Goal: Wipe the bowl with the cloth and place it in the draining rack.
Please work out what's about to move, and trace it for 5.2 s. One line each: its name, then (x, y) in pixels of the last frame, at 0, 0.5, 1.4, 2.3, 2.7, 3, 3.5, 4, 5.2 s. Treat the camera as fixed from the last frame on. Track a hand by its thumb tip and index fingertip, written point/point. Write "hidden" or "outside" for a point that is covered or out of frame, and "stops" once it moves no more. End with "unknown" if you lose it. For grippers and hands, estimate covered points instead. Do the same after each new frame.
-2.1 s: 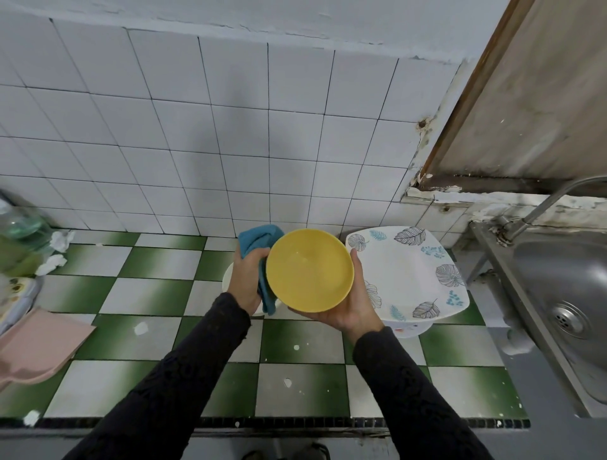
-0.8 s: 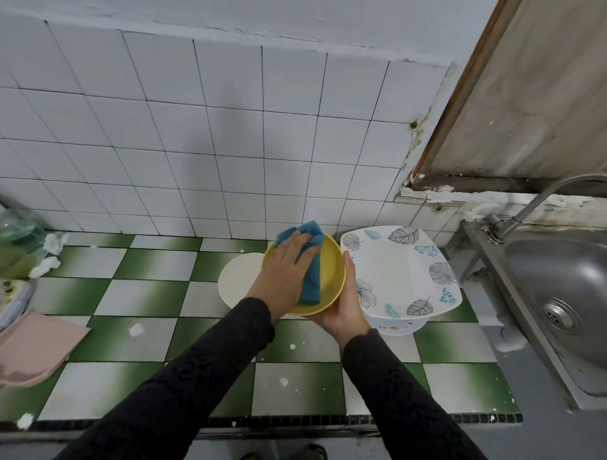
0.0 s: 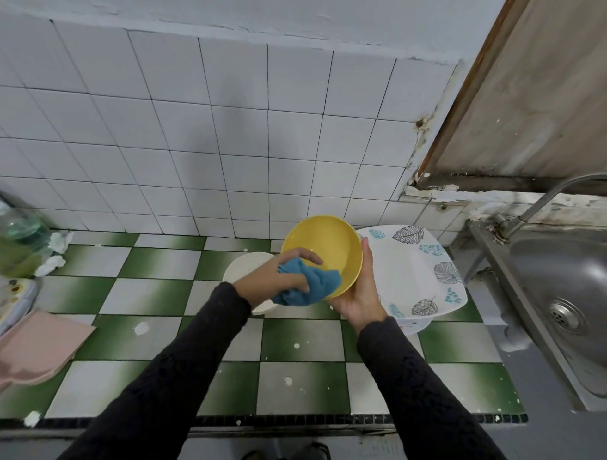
blue cloth: (307, 284) (263, 266) (331, 269) outside outside outside outside outside outside
yellow bowl: (322, 254) (320, 268) (403, 292) outside outside outside outside outside outside
left hand: (310, 285)/(321, 268) (261, 253)/(265, 250) (336, 269)/(333, 262) outside outside outside outside outside outside
right hand: (357, 237)/(315, 251) (352, 252)/(320, 262) (410, 284)/(417, 282) outside outside outside outside outside outside

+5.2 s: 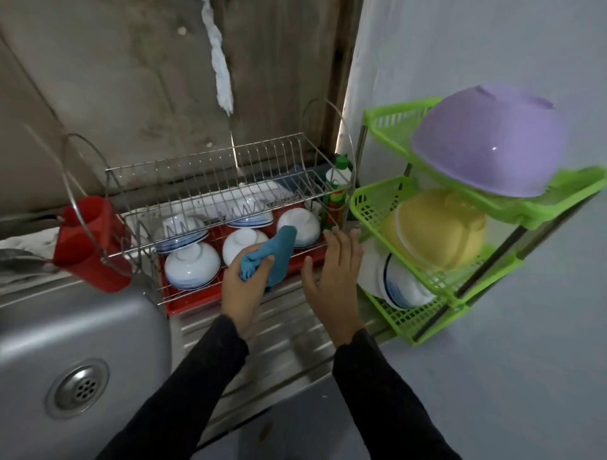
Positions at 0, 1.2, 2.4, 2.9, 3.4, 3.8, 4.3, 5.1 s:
blue cloth: (272, 255) outside hidden hidden outside hidden outside outside
left hand: (268, 256)/(265, 245) outside unknown
right hand: (310, 259)/(325, 235) outside outside outside outside outside outside outside

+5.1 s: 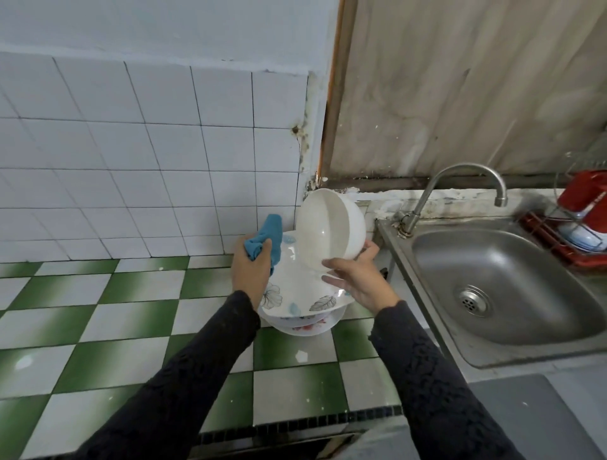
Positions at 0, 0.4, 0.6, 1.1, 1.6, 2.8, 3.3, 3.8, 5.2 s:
blue cloth: (267, 239) (311, 255) (317, 265) (330, 267) (303, 247) (296, 251) (293, 271) (293, 247) (298, 295)
white bowl: (330, 230) (302, 242) (306, 248) (305, 249) (297, 262) (281, 261) (303, 258) (291, 258) (295, 272)
left hand: (268, 240)/(262, 240) (311, 275)/(308, 246) (316, 283)/(318, 266) (332, 283)/(340, 277) (299, 259)/(288, 233) (318, 269)/(312, 244) (307, 292)/(311, 273) (286, 222)/(311, 225) (314, 292)/(315, 293)
right hand: (325, 265)/(353, 240) (307, 272)/(319, 251) (312, 270)/(324, 255) (340, 243)/(316, 254) (333, 254)/(296, 261) (311, 251)/(296, 255) (342, 250)/(300, 260) (312, 247)/(295, 248) (327, 266)/(301, 269)

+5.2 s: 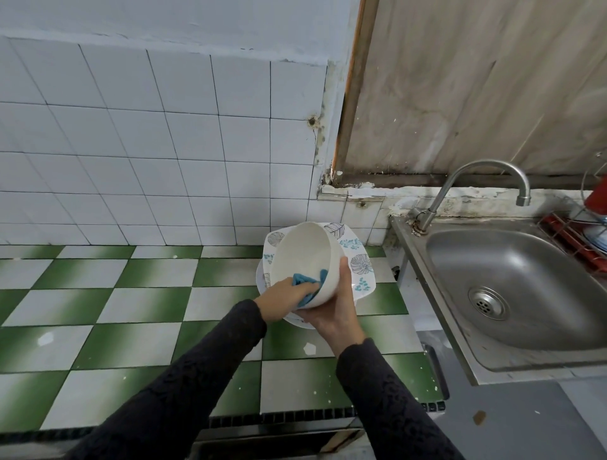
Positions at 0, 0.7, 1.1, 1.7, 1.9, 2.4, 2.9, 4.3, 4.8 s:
blue cloth: (309, 286) (263, 273) (258, 296) (304, 249) (301, 245) (316, 256) (255, 267) (288, 250) (256, 273)
white bowl: (306, 264) (305, 253) (301, 255) (303, 287) (311, 288) (313, 295) (310, 263) (312, 274) (310, 284)
left hand: (326, 284)/(325, 285) (275, 250)/(280, 241) (256, 266)/(266, 268) (310, 263)/(309, 232) (302, 258)/(305, 229) (317, 274)/(323, 244) (265, 268)/(270, 257) (297, 263)/(291, 233) (263, 255)/(272, 252)
right hand: (339, 258)/(313, 261) (345, 269)/(310, 279) (337, 274)/(335, 259) (317, 268)/(302, 267) (327, 267)/(310, 268) (333, 265)/(317, 266) (347, 266)/(338, 252) (340, 263)/(329, 253) (350, 274)/(344, 266)

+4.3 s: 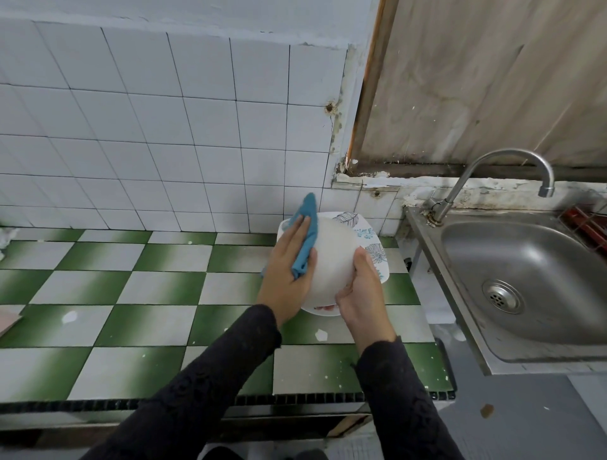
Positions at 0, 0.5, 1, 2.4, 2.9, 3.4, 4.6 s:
blue cloth: (305, 235) (272, 259) (293, 246) (323, 256) (318, 290) (311, 266) outside
white bowl: (327, 261) (326, 270) (329, 243) (305, 266) (325, 265) (385, 291) outside
left hand: (314, 248)/(308, 219) (280, 240)/(288, 238) (307, 260)/(293, 229) (347, 277)/(331, 243) (326, 288)/(329, 291) (318, 263)/(320, 253) outside
right hand: (356, 250)/(345, 241) (366, 261)/(360, 253) (357, 267)/(349, 263) (346, 265)/(321, 263) (359, 267)/(324, 266) (419, 302)/(393, 291) outside

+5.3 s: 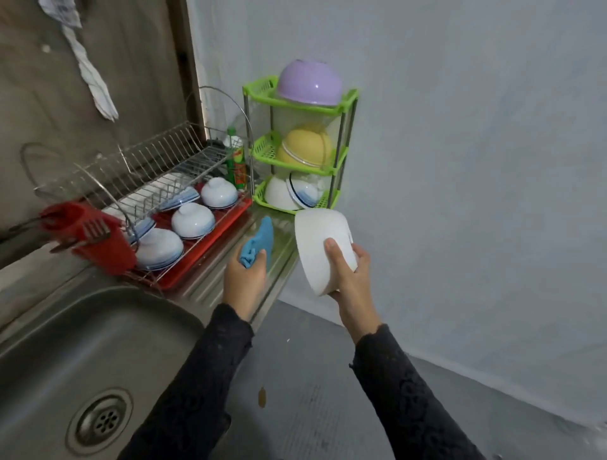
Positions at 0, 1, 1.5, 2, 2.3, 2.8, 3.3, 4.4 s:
blue cloth: (258, 243) (256, 190) (258, 189) (259, 190) (256, 190) (257, 190) (232, 218) outside
white bowl: (324, 249) (299, 181) (299, 176) (300, 179) (301, 178) (303, 175) (303, 175) hidden
left hand: (263, 249)/(259, 238) (259, 195)/(256, 183) (261, 194)/(256, 184) (261, 196)/(257, 186) (260, 195)/(256, 184) (260, 199)/(255, 184) (237, 230)/(228, 211) outside
right hand: (328, 242)/(346, 243) (276, 201)/(310, 185) (282, 200)/(305, 181) (283, 198)/(309, 181) (294, 190)/(316, 181) (288, 199)/(308, 181) (257, 225)/(261, 203) outside

